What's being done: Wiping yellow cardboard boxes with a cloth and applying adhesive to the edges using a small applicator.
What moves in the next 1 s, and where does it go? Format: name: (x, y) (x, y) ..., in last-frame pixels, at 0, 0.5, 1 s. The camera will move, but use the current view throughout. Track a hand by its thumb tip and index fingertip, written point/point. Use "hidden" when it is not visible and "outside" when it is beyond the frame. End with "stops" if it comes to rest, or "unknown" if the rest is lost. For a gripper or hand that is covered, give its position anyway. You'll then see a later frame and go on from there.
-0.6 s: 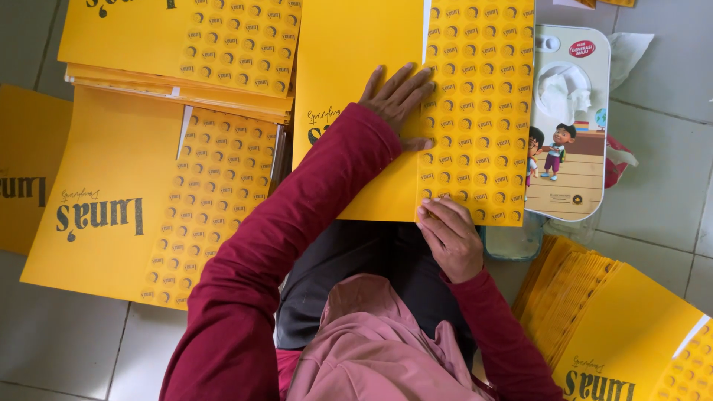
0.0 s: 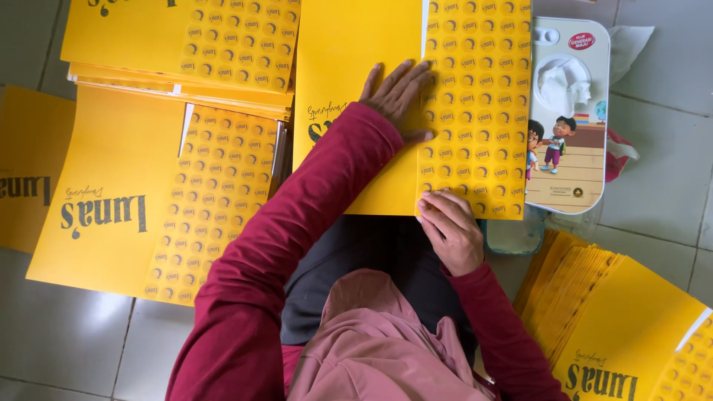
left hand: (436, 138)/(429, 72) (431, 141)/(421, 73) (427, 120)/(422, 75)

